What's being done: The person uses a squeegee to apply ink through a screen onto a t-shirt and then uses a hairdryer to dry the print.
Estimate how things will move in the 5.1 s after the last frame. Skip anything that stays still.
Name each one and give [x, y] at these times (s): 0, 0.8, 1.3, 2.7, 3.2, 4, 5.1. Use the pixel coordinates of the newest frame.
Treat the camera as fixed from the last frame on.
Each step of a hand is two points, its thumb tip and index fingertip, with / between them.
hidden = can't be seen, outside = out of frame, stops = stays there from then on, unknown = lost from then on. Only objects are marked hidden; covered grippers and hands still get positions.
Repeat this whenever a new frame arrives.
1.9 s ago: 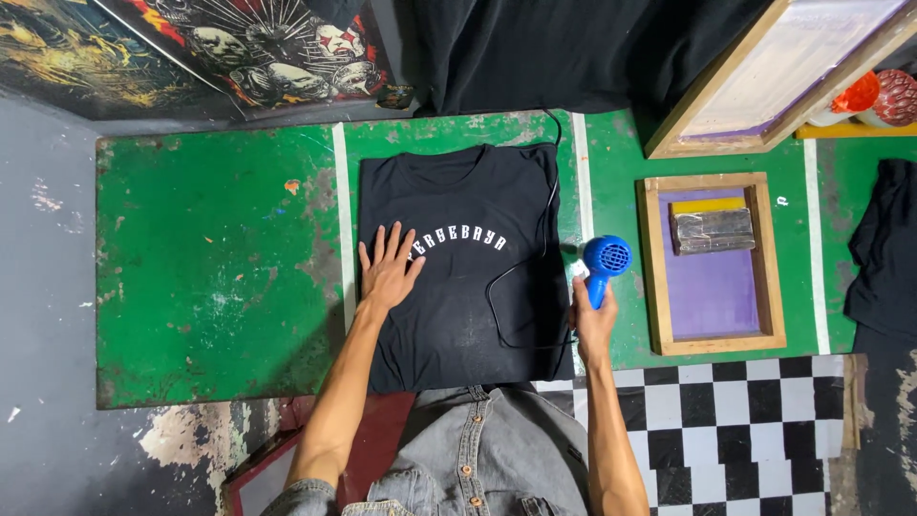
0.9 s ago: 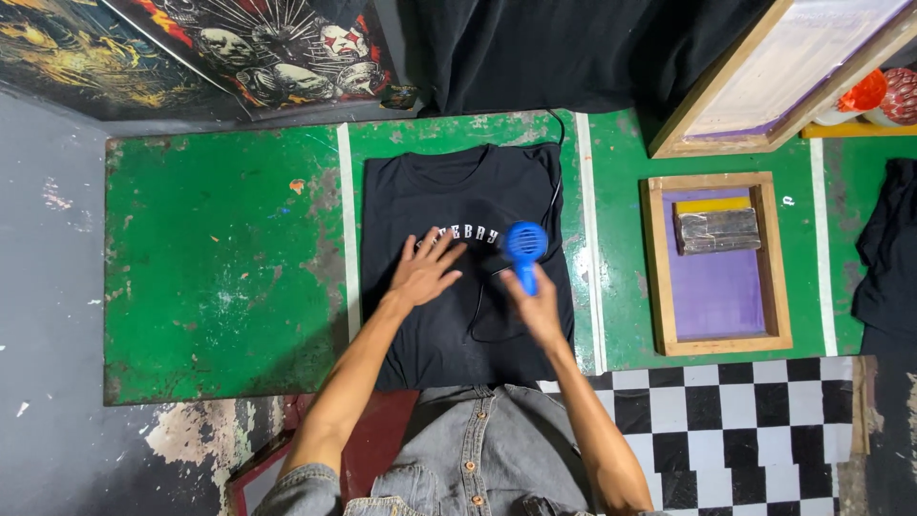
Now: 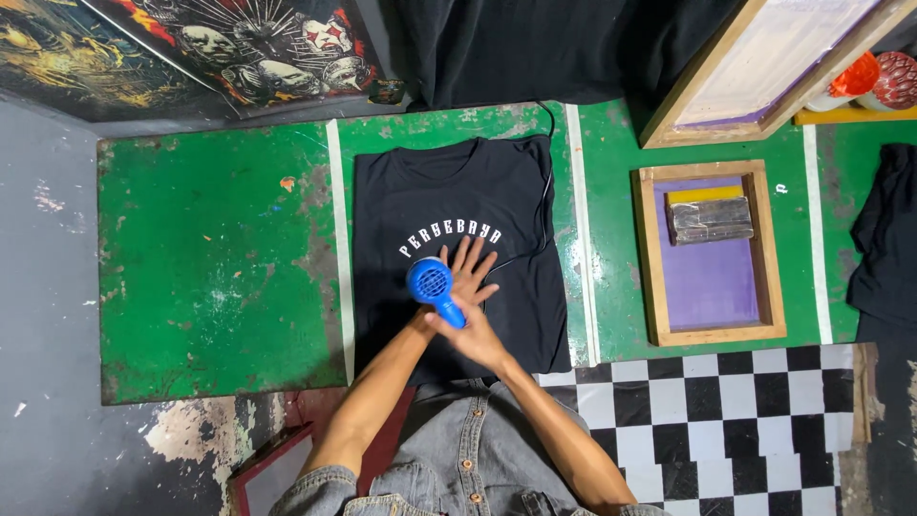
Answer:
blue and white hairdryer: [433, 287] [618, 261] [413, 296] [419, 290] [549, 252] [412, 294] [607, 261]
left hand: [495, 288]/[495, 255] [440, 242]/[438, 214] [493, 293]/[499, 263] [517, 298]/[522, 267] [454, 250]/[456, 223] [517, 290]/[521, 261] [482, 253]/[482, 224]
right hand: [421, 318]/[431, 314] [586, 268]/[586, 282] [407, 329]/[413, 318] [408, 321]/[417, 315] [525, 275]/[534, 287] [417, 331]/[422, 314] [574, 272]/[578, 284]

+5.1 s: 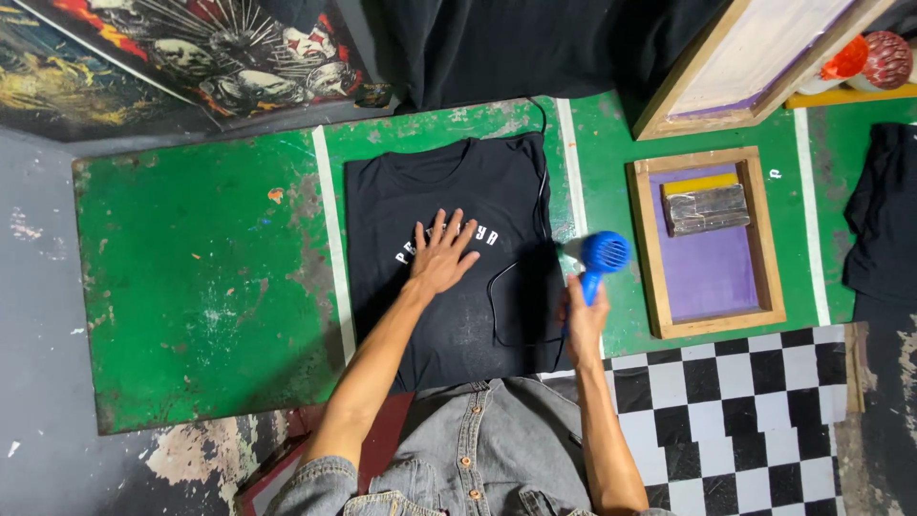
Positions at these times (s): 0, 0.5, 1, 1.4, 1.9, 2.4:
blue and white hairdryer: [602, 259] [368, 326] [551, 238] [631, 260] [385, 316] [492, 261]
left hand: [476, 256]/[474, 226] [518, 295]/[525, 264] [470, 263]/[477, 235] [453, 242]/[449, 214] [518, 308]/[520, 274] [465, 269]/[475, 246]
right hand: [569, 271]/[573, 284] [378, 361]/[391, 350] [525, 263]/[533, 277] [597, 268]/[598, 282] [391, 352]/[400, 341] [478, 287]/[488, 297]

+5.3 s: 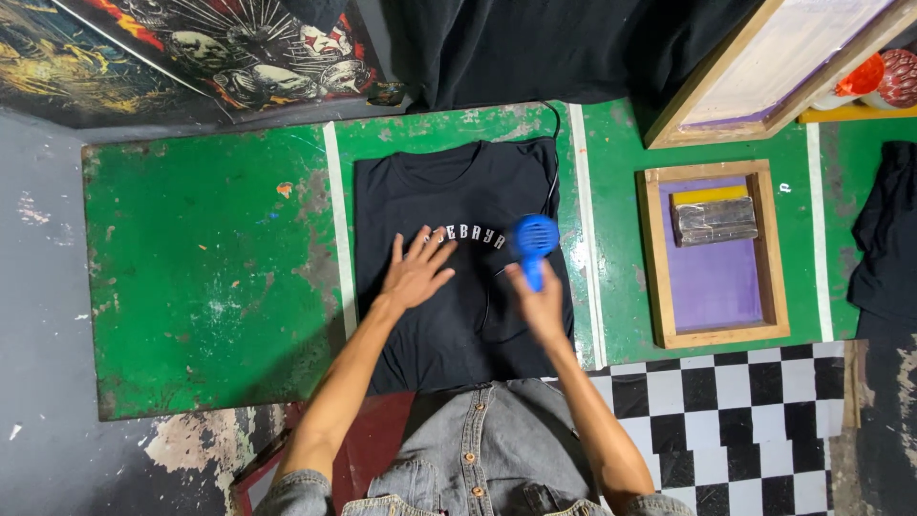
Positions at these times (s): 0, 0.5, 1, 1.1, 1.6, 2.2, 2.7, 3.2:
blue and white hairdryer: [533, 244] [624, 263] [597, 224] [592, 208] [569, 132] [568, 120] [573, 129] [573, 129]
left hand: [451, 274]/[453, 246] [455, 272]/[447, 244] [528, 284]/[520, 261] [537, 268]/[533, 252] [555, 154]/[557, 155] [582, 142]/[572, 141] [583, 197]/[572, 187] [624, 332]/[625, 326]
right hand: [508, 266]/[517, 278] [597, 274]/[599, 285] [592, 245]/[590, 237] [589, 232]/[594, 220] [587, 157]/[598, 138] [583, 154]/[597, 128] [622, 230]/[637, 202] [676, 309]/[677, 300]

